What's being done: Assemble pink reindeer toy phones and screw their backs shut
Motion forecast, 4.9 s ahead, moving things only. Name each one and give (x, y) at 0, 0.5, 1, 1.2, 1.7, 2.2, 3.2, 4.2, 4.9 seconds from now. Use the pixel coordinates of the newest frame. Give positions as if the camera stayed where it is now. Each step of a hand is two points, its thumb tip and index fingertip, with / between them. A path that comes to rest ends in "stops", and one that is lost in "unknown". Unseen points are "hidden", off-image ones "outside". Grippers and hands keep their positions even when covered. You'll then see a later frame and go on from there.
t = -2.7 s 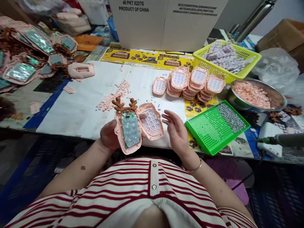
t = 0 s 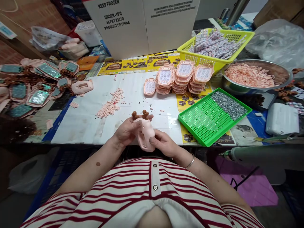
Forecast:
pink reindeer phone back shell with antlers: (145, 133) (149, 126) (157, 117) (160, 117) (160, 115) (143, 114) (172, 139) (168, 136) (170, 140)
pink phone front shell with keypad: (151, 134) (152, 128) (158, 120) (160, 119) (160, 113) hidden hidden hidden hidden
grey electric screwdriver: (271, 155) (271, 155) (271, 155) (271, 155) (271, 155) (271, 155) outside (271, 113) (262, 129)
left hand: (144, 120)/(148, 117) (150, 120)/(149, 115) (155, 121)/(155, 110) (155, 122)/(157, 114) (153, 124)/(154, 114) (134, 105)/(142, 106) (177, 134)/(178, 132) (173, 130)/(173, 129) (176, 138)/(176, 132)
right hand: (147, 140)/(142, 135) (150, 128)/(150, 120) (157, 120)/(156, 115) (160, 119)/(158, 113) (164, 115)/(161, 112) (140, 127)/(147, 112) outside (212, 117)/(211, 108) (217, 133)/(215, 116)

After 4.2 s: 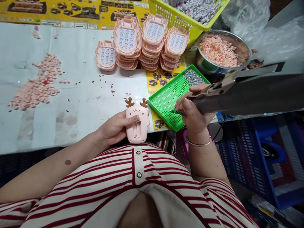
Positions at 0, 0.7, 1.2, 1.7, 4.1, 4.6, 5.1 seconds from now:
pink reindeer phone back shell with antlers: (137, 123) (139, 126) (138, 127) (139, 128) hidden (137, 139) (135, 126)
grey electric screwdriver: (247, 96) (239, 124) hidden hidden hidden (159, 87) hidden
left hand: (142, 116)/(143, 113) (146, 125)/(147, 116) stops
right hand: (183, 100)/(184, 87) (184, 131)/(185, 102) (146, 115)/(147, 100) (154, 121)/(156, 102) (123, 107)/(126, 96) (114, 108)/(127, 105) unknown

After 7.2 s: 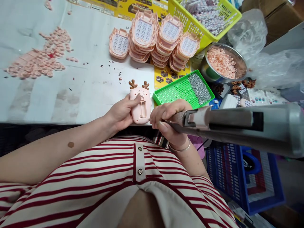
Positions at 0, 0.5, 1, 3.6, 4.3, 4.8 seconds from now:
pink reindeer phone back shell with antlers: (140, 104) (139, 104) (139, 104) (135, 118) outside hidden
grey electric screwdriver: (233, 125) (257, 102) (249, 98) (218, 118) stops
left hand: (143, 95)/(143, 91) (139, 93)/(141, 88) (140, 92)/(142, 91) (136, 126)/(145, 104) outside/(11, 112) outside
right hand: (153, 122)/(165, 114) (202, 96)/(209, 89) (190, 97)/(193, 90) (148, 144)/(149, 122) (125, 113)/(125, 105) (126, 104)/(122, 103)

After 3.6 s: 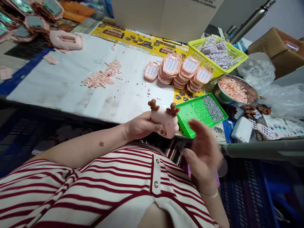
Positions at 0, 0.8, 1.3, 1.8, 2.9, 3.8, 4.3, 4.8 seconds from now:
pink reindeer phone back shell with antlers: (165, 122) (61, 133) hidden hidden hidden hidden hidden hidden
pink reindeer phone back shell with antlers: (67, 41) (67, 41) (69, 27) (78, 38) (80, 68) (66, 46) (135, 96) (133, 101)
left hand: (167, 127)/(172, 113) (67, 120)/(78, 108) (84, 40)/(76, 30) (93, 33)/(89, 42) (102, 67)/(84, 48) (34, 14)/(73, 33) (135, 93)/(144, 92) (137, 105)/(149, 104)
right hand: (171, 144)/(172, 128) (150, 119)/(149, 114) (151, 113)/(148, 112) (152, 112)/(149, 110) (150, 116)/(147, 115) (148, 116)/(145, 115) (171, 93)/(169, 92) (143, 90)/(146, 93)

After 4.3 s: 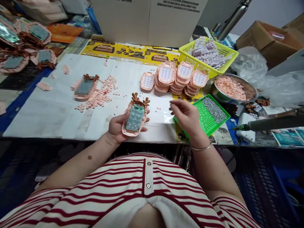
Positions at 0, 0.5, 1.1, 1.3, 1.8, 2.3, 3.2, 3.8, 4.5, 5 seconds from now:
pink reindeer phone back shell with antlers: (135, 118) (132, 123) (133, 126) (121, 115) (105, 102) (112, 112) (137, 125) (140, 120) (158, 119) (161, 132)
pink phone front shell with keypad: (148, 81) (148, 81) (148, 81) (148, 81) (142, 79) (139, 109) (153, 122) (155, 120) (150, 117) (149, 128)
left hand: (134, 112)/(142, 106) (138, 124)/(148, 118) (133, 116)/(149, 116) (108, 98)/(137, 106) (89, 91)/(124, 99) (91, 93)/(126, 102) (110, 96)/(141, 105) (119, 97)/(139, 105) (154, 117)/(149, 104) (146, 114)/(149, 111)
right hand: (170, 106)/(167, 104) (141, 107)/(144, 108) (150, 101)/(149, 105) (148, 95)/(149, 97) (147, 90)/(143, 92) (147, 126)/(146, 114) (161, 123)/(151, 119) (160, 121)/(152, 116) (144, 127)/(147, 114) (150, 135)/(141, 128)

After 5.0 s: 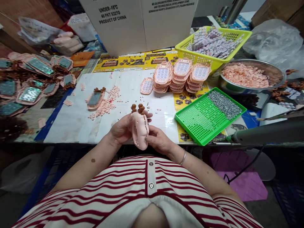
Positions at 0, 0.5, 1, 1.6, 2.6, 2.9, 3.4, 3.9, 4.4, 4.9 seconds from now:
grey electric screwdriver: (271, 134) (271, 134) (271, 134) (271, 134) (292, 123) (300, 119) (271, 114) (260, 123) (244, 121) (240, 111)
pink reindeer phone back shell with antlers: (139, 130) (144, 126) (151, 121) (142, 124) (167, 137) (166, 136) (166, 135) (165, 138) stops
left hand: (138, 114)/(145, 112) (144, 119)/(142, 115) (149, 117)/(148, 110) (144, 112)/(148, 111) (172, 132)/(173, 128) (172, 129)/(171, 127) (172, 127)/(172, 126) (172, 135)/(173, 129) stops
right hand: (144, 135)/(138, 129) (144, 129)/(146, 129) (153, 122)/(151, 119) (146, 124)/(146, 120) unknown

